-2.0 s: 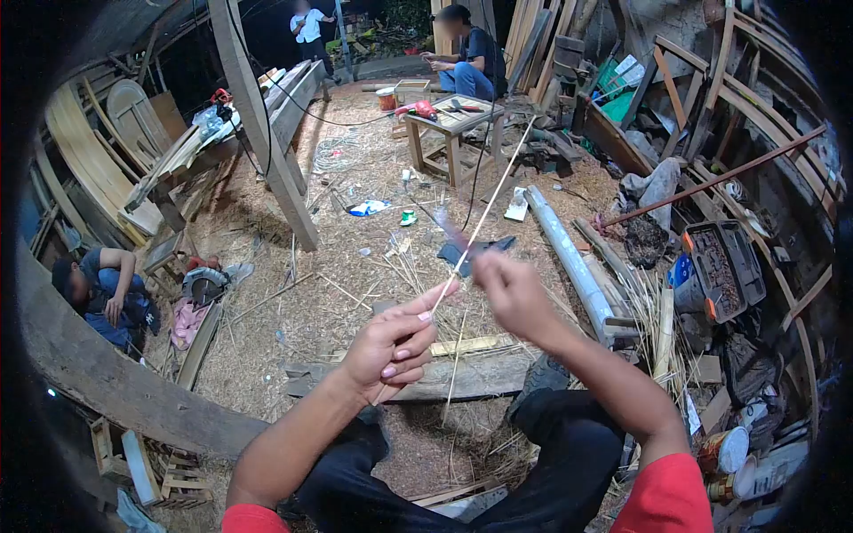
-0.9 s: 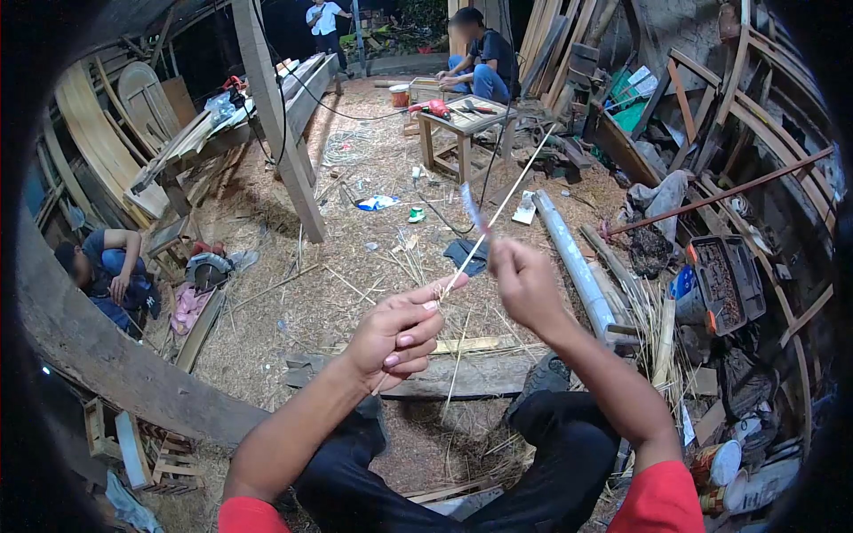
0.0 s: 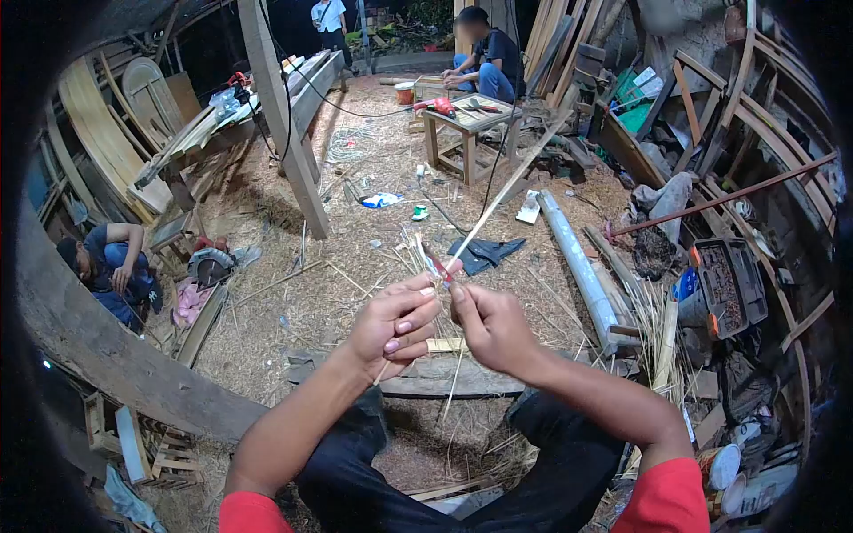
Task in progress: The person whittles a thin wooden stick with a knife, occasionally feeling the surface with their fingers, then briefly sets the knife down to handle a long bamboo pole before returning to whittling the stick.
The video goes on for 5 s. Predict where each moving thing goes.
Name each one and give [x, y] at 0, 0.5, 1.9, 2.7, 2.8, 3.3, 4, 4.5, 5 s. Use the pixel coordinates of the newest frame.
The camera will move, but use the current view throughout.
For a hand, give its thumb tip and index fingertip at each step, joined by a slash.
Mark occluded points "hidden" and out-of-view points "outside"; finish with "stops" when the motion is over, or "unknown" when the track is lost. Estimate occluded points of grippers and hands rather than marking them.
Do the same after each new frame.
thin bamboo stick: [465, 245] [492, 258] [471, 249] [466, 245] [465, 237] [452, 238] [511, 243] [487, 243] [479, 246]
whittling knife: [450, 282] [501, 251] [440, 298] [457, 272] [464, 258] [444, 274] [530, 236] [470, 272] [451, 285]
left hand: [428, 292]/[455, 266] [449, 311]/[473, 291] [425, 296]/[454, 271] [430, 292]/[448, 264] [426, 291]/[448, 264] [420, 284]/[442, 259] [448, 306]/[476, 292] [438, 293]/[454, 273] [431, 296]/[457, 277]
right hand: [459, 291]/[460, 312] [496, 237]/[481, 263] [463, 285]/[464, 302] [466, 284]/[468, 306] [478, 258]/[478, 282] [457, 278]/[457, 303] [515, 220]/[510, 241] [479, 271]/[478, 283] [458, 291]/[451, 299]

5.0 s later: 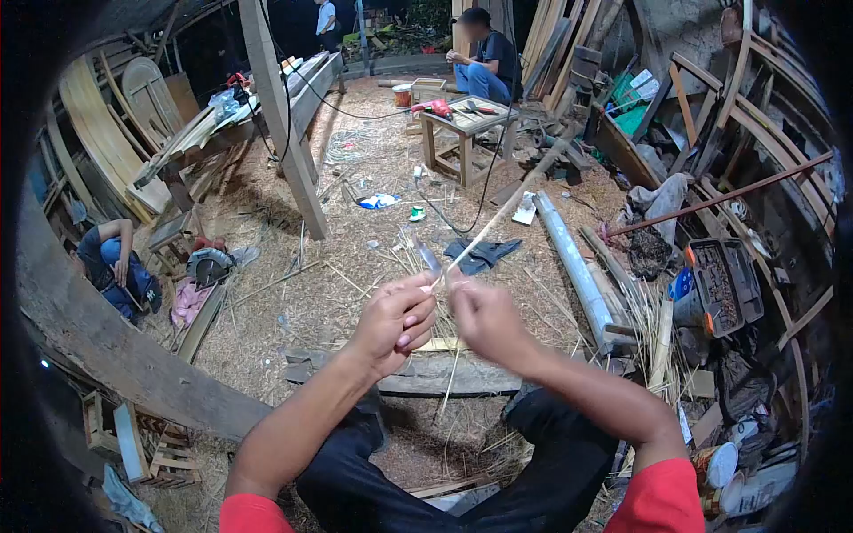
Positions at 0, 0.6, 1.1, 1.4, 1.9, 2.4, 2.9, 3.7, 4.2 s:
thin bamboo stick: [473, 243] [467, 251] [470, 237] [469, 244] [474, 233] [485, 231] [477, 197] [408, 202] [356, 202]
whittling knife: [446, 281] [478, 244] [464, 250] [441, 277] [470, 250] [466, 262] [517, 250] [485, 266] [506, 272]
left hand: [427, 291]/[452, 273] [428, 286]/[454, 269] [421, 284]/[429, 276] [421, 284]/[452, 267] [417, 281]/[448, 268] [432, 293]/[456, 267] [426, 259]/[445, 248] [445, 247]/[450, 241] [378, 210]/[396, 230]
right hand: [453, 286]/[446, 294] [478, 260]/[467, 267] [466, 258]/[466, 278] [454, 270]/[455, 295] [467, 257]/[468, 273] [472, 268]/[474, 284] [512, 234]/[501, 252] [465, 261]/[466, 266] [485, 276]/[487, 282]

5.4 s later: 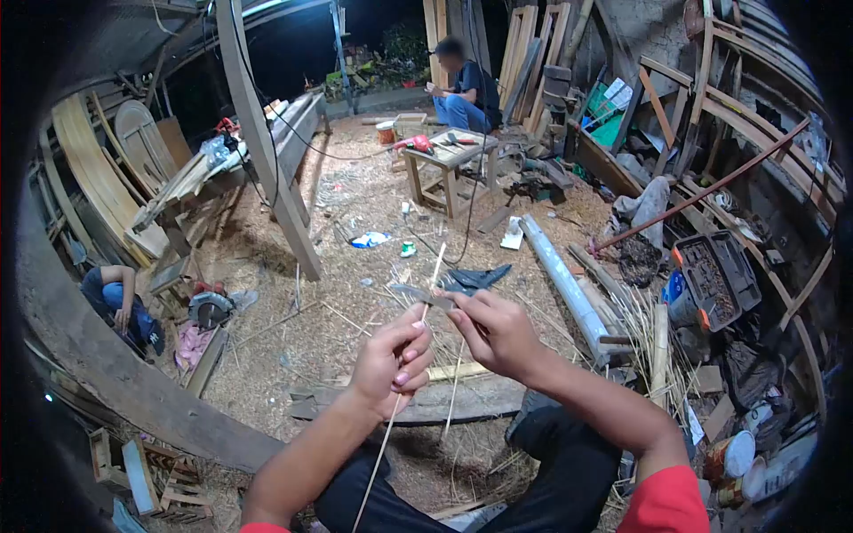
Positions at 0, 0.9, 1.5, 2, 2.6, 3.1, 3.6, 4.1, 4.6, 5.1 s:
thin bamboo stick: [401, 388] [380, 395] [373, 417] [387, 400] [383, 415] [383, 411] [382, 404] [386, 408] stops
whittling knife: [448, 304] [483, 259] [432, 299] [467, 290] [418, 318] [421, 329] [478, 285] [433, 304] [427, 332] [484, 272]
left hand: [419, 321]/[420, 319] [393, 335]/[408, 308] [395, 340]/[415, 311] [397, 341]/[414, 316] [398, 347]/[411, 328] [395, 349]/[410, 318] [396, 353]/[413, 316] [403, 352]/[416, 324] [398, 347]/[409, 320] [404, 360]/[414, 328]
right hand: [458, 316]/[452, 297] [478, 270]/[475, 273] [438, 310]/[438, 299] [455, 297]/[450, 292] [435, 330]/[418, 283] [435, 337]/[432, 282] [467, 286]/[478, 237] [440, 328]/[446, 266] [433, 338]/[442, 274] [469, 274]/[489, 235]

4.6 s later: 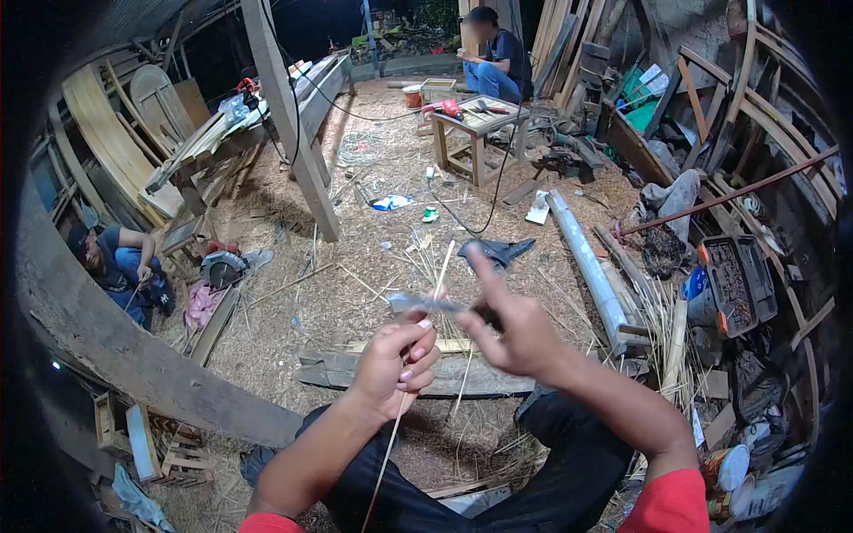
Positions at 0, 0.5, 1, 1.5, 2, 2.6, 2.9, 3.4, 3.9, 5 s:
thin bamboo stick: [405, 389] [407, 394] [408, 388] [446, 189] [528, 251] [450, 188] [460, 191] [506, 213] [509, 221] [485, 217]
whittling knife: [460, 309] [523, 247] [445, 309] [510, 264] [563, 202] [485, 250] [462, 259] [539, 224] [532, 241] [496, 256]
left hand: [425, 323]/[438, 294] [432, 339]/[443, 303] [430, 326]/[449, 286] [451, 170]/[466, 164] [502, 306]/[519, 271] [431, 232]/[447, 200] [425, 248]/[457, 213] [462, 287]/[488, 259] [463, 294]/[492, 268] [441, 297]/[468, 258]
right hand: [466, 316]/[481, 246] [508, 248]/[531, 207] [470, 316]/[446, 279] [504, 238]/[490, 235] [541, 181]/[531, 177] [481, 239]/[484, 191] [477, 282]/[459, 235] [515, 214]/[503, 224] [516, 215]/[504, 218] [492, 278]/[485, 227]

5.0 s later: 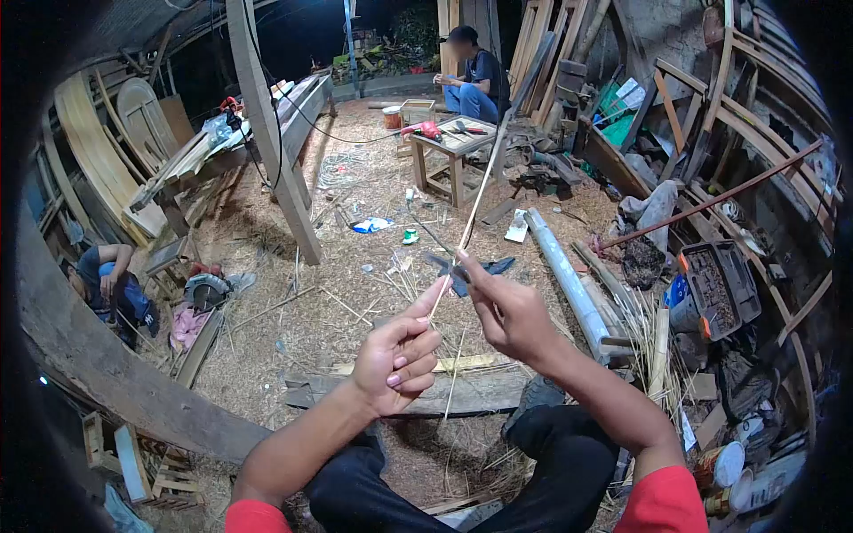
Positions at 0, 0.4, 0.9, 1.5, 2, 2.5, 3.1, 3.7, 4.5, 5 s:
thin bamboo stick: [462, 244] [465, 246] [452, 242] [469, 239] [459, 246] [468, 259] [460, 261] [464, 266] stops
whittling knife: [475, 280] [466, 302] [482, 266] [492, 257] [455, 299] [486, 273] [448, 312] [478, 274] [462, 299] [462, 299]
left hand: [423, 321]/[447, 283] [427, 325]/[447, 287] [423, 320]/[439, 279] [432, 321]/[452, 282] [422, 326]/[441, 294] [433, 329]/[454, 293] [431, 328]/[446, 295] [435, 328]/[446, 296] [421, 329]/[444, 296] [422, 334]/[444, 303]
right hand: [471, 300]/[462, 253] [469, 316]/[452, 274] [484, 290]/[469, 240] [483, 282]/[474, 234] [465, 312]/[444, 277] [481, 285]/[471, 245] [457, 328]/[436, 295] [482, 289]/[468, 253] [470, 309]/[455, 270] [473, 300]/[453, 265]

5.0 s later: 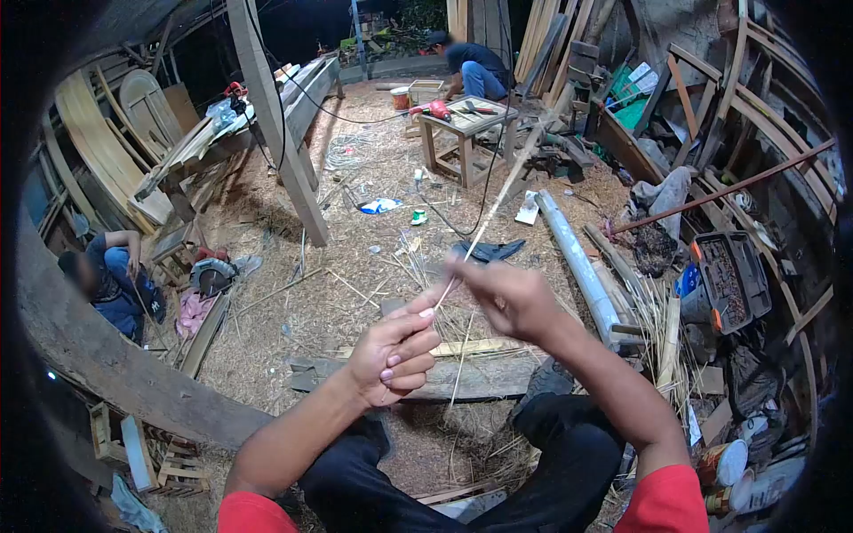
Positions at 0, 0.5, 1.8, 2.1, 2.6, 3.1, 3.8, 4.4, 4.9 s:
thin bamboo stick: [472, 248] [502, 264] [460, 264] [455, 286] [452, 293] [478, 295] [429, 281] [453, 294] [439, 292]
whittling knife: [469, 282] [540, 237] [496, 261] [503, 258] [502, 260] [522, 262] [444, 298] [517, 257] [451, 308]
left hand: [426, 319]/[450, 287] [454, 333]/[475, 301] [428, 324]/[448, 291] [428, 330]/[452, 297] [425, 335]/[451, 298] [444, 338]/[471, 307] [413, 309]/[437, 273] [431, 327]/[461, 291] [416, 321]/[445, 289]
right hand: [481, 284]/[460, 246] [521, 222]/[508, 227] [498, 283]/[473, 237] [508, 272]/[484, 228] [500, 272]/[488, 226] [503, 250]/[491, 267] [462, 318]/[432, 280] [514, 269]/[505, 219] [472, 323]/[437, 291]

